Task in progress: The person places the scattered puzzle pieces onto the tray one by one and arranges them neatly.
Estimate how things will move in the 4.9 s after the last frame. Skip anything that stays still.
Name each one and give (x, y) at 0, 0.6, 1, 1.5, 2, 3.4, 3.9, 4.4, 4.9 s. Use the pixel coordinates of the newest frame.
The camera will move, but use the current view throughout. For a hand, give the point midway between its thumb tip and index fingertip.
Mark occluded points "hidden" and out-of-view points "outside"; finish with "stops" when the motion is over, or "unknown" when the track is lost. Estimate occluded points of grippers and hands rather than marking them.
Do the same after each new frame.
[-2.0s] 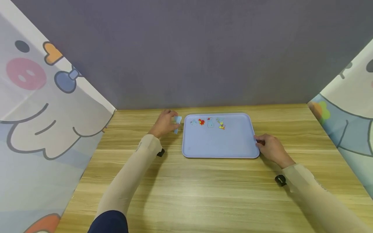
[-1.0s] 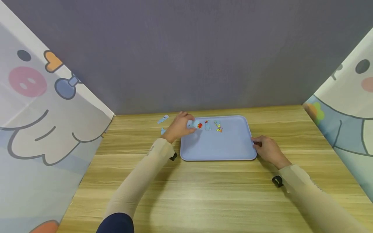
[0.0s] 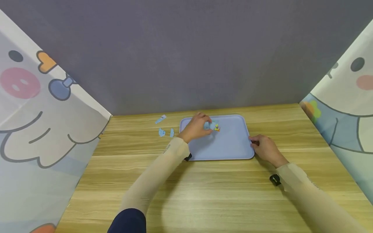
light blue triangular puzzle piece: (213, 126) (222, 128) (225, 127) stops
left hand: (213, 128) (222, 130) (226, 129) (226, 129) (226, 128) (181, 127) (163, 133) stops

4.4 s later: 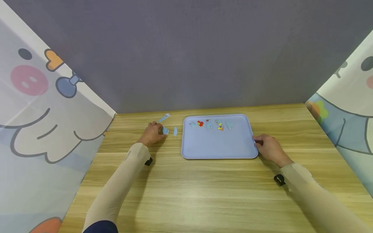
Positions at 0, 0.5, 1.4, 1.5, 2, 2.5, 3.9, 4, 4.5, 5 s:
wide light blue puzzle piece: (166, 131) (166, 130) (166, 128) (165, 128) (171, 125) (181, 121) (226, 122) (228, 123) (234, 125) (241, 125)
left hand: (162, 133) (164, 132) (163, 131) (163, 129) (168, 125) (180, 122) (226, 123) (229, 124) (236, 125) (242, 125)

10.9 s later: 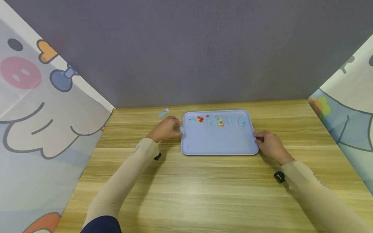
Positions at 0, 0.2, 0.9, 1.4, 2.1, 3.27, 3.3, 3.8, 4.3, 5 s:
short narrow blue puzzle piece: (182, 130) (186, 130) (194, 130) stops
long blue white-tipped puzzle piece: (163, 113) (163, 113) (163, 113) (163, 113) (163, 113) (165, 117) (165, 117) (164, 125) (165, 124) (168, 123)
left hand: (180, 132) (185, 132) (194, 133) (192, 131) (173, 121) (159, 120) (160, 120) (162, 123) (165, 123) (168, 124)

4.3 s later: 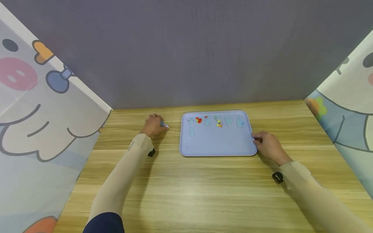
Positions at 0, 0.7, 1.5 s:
long blue white-tipped puzzle piece: (164, 125) (167, 124) (183, 125)
left hand: (163, 124) (167, 125) (184, 127)

